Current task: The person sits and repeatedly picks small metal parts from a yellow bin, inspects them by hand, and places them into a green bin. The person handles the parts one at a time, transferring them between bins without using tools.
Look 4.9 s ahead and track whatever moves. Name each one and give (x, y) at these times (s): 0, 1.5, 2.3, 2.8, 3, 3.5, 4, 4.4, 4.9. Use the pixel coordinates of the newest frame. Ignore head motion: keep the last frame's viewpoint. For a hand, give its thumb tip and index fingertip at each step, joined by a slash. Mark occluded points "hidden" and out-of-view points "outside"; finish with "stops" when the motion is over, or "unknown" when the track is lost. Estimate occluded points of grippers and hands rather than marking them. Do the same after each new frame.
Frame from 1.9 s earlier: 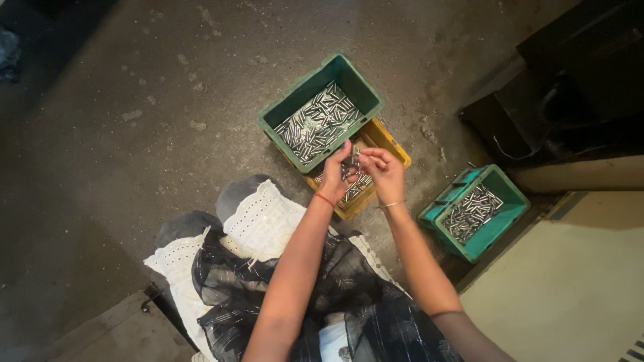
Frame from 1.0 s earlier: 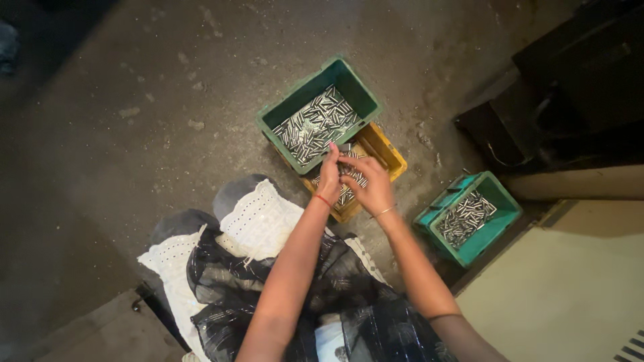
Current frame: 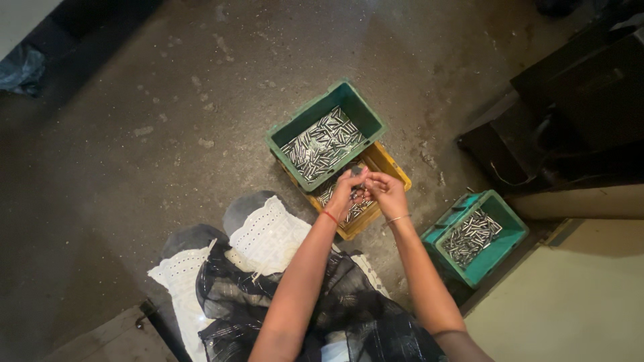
small slotted metal gauge: (356, 172) (354, 169) (340, 168) (339, 178) (340, 178) (351, 176) (345, 185) (344, 171) (348, 175)
few steel pins: (356, 193) (356, 191) hidden hidden hidden (348, 192) (347, 194) (347, 178) hidden
left hand: (365, 173)/(366, 173) (366, 169)/(362, 172) (353, 159)/(350, 169) (333, 156)/(341, 168) (336, 158)/(342, 168) (355, 167)/(355, 178) (342, 159)/(346, 173) (327, 158)/(346, 167) (338, 159)/(348, 163)
right hand: (363, 177)/(361, 170) (365, 174)/(361, 168) (370, 171)/(367, 165) (343, 191)/(346, 181) (346, 191)/(347, 184) (358, 176)/(358, 168) (365, 188)/(379, 189) (350, 188)/(357, 174) (354, 174)/(354, 166)

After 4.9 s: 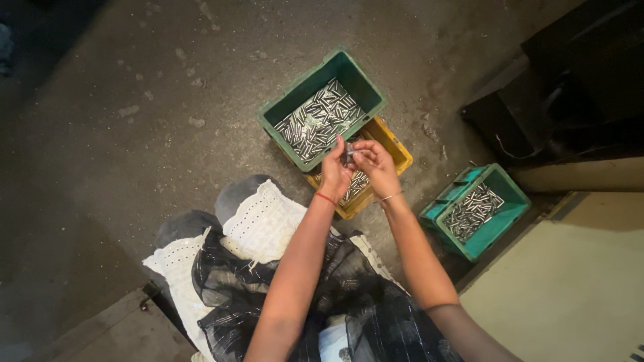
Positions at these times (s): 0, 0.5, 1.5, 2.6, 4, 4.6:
small slotted metal gauge: (347, 152) (336, 148) (340, 150) (364, 157) (286, 116) (289, 116)
left hand: (336, 135)/(347, 139) (321, 134)/(338, 139) (325, 132)/(351, 133) (361, 144)/(368, 140) (270, 107)/(286, 111) (271, 103)/(291, 111)
right hand: (353, 151)/(353, 142) (360, 156)/(357, 152) (360, 169)/(367, 154) (369, 162)/(374, 153) (278, 131)/(292, 126) (294, 145)/(302, 145)

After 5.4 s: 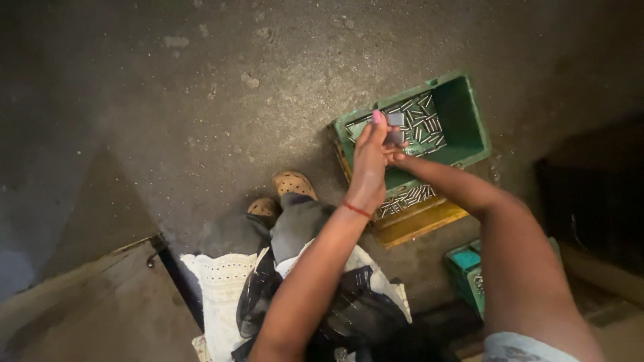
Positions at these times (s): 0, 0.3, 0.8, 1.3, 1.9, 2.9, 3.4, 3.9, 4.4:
small slotted metal gauge: (393, 128) (400, 118) (389, 139) (406, 165) (429, 197) (416, 193) (429, 202) (427, 196) (426, 191)
handful of steel pins: hidden hidden (404, 157) (395, 171) (411, 212) (405, 205) (410, 213) (409, 205) (407, 208)
left hand: (376, 116)/(393, 125) (380, 108)/(395, 113) (378, 111)/(396, 119) (386, 135)/(413, 145) (416, 180)/(424, 199) (412, 173)/(416, 189) (425, 181)/(423, 201) (419, 175)/(419, 189) (417, 176)/(417, 192)
right hand: (356, 130)/(360, 136) (390, 112)/(389, 121) (434, 154)/(412, 151) (382, 164)/(391, 158) (443, 213)/(440, 201) (437, 225)/(442, 215) (439, 210)/(438, 202) (416, 227)/(434, 208) (454, 213)/(450, 198)

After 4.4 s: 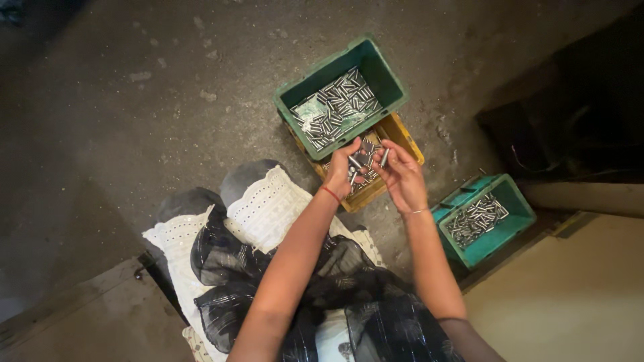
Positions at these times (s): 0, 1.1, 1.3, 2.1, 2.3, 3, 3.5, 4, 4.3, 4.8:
small slotted metal gauge: (368, 150) (353, 151) (355, 151) (358, 147) (359, 149) (364, 150) (352, 140) (360, 140) (352, 138) (366, 147)
handful of steel pins: (356, 169) (348, 164) (347, 163) (347, 163) (347, 164) (350, 165) (344, 160) (349, 156) (343, 156) (353, 160)
left hand: (357, 138)/(361, 152) (346, 132)/(352, 145) (349, 134)/(355, 145) (347, 136)/(352, 149) (348, 138)/(353, 151) (356, 138)/(358, 152) (341, 129)/(348, 141) (349, 132)/(356, 141) (343, 127)/(350, 141) (358, 134)/(360, 150)
right hand: (389, 156)/(385, 145) (369, 177)/(374, 158) (349, 183)/(347, 164) (387, 148)/(380, 146) (378, 149)/(370, 146) (371, 160)/(372, 153) (351, 174)/(352, 152) (351, 170)/(350, 161) (374, 150)/(369, 143) (373, 157)/(374, 152)

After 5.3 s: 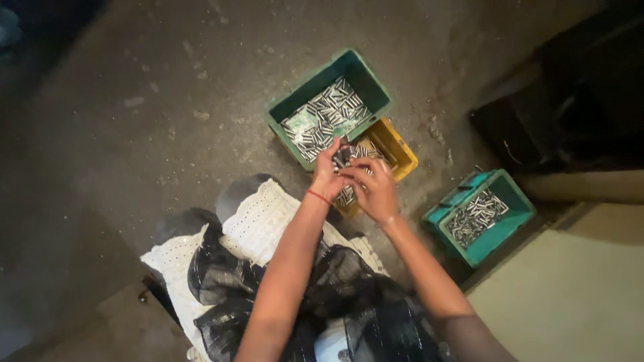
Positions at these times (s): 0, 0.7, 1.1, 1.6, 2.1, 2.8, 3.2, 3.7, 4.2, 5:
left hand: (335, 139)/(345, 148) (333, 135)/(343, 143) (341, 136)/(350, 148) (328, 131)/(338, 142) (339, 134)/(344, 147) (331, 133)/(340, 141) (334, 134)/(343, 142) (331, 138)/(341, 146) (344, 138)/(352, 152) (348, 140)/(352, 152)
right hand: (348, 181)/(345, 168) (349, 175)/(355, 163) (371, 157)/(368, 144) (369, 173)/(374, 161) (365, 163)/(363, 156) (354, 174)/(358, 158) (351, 173)/(350, 161) (359, 162)/(365, 153) (361, 158)/(359, 151) (364, 162)/(359, 158)

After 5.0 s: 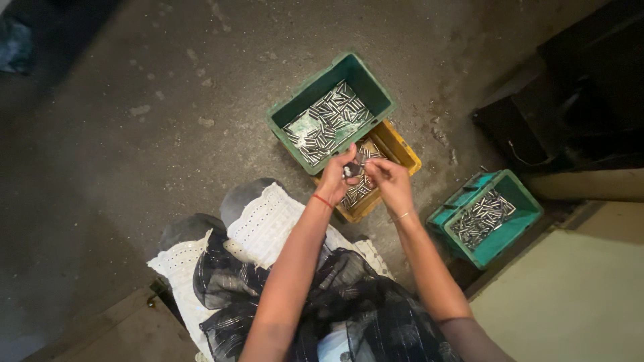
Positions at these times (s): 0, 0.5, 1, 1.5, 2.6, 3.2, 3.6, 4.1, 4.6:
small slotted metal gauge: (360, 158) (348, 155) (350, 146) (360, 156) (358, 155) (349, 149) (352, 151) (361, 160) (349, 151)
left hand: (352, 145)/(356, 157) (340, 140)/(351, 151) (341, 137)/(352, 144) (352, 143)/(360, 151) (348, 139)/(353, 153) (339, 138)/(346, 149) (341, 138)/(351, 150) (354, 144)/(359, 157) (334, 139)/(347, 148)
right hand: (367, 166)/(363, 163) (349, 178)/(354, 157) (349, 174)/(350, 165) (368, 159)/(366, 152) (368, 164)/(370, 150) (374, 171)/(380, 167) (353, 171)/(357, 164) (369, 161)/(368, 156) (347, 174)/(356, 167)

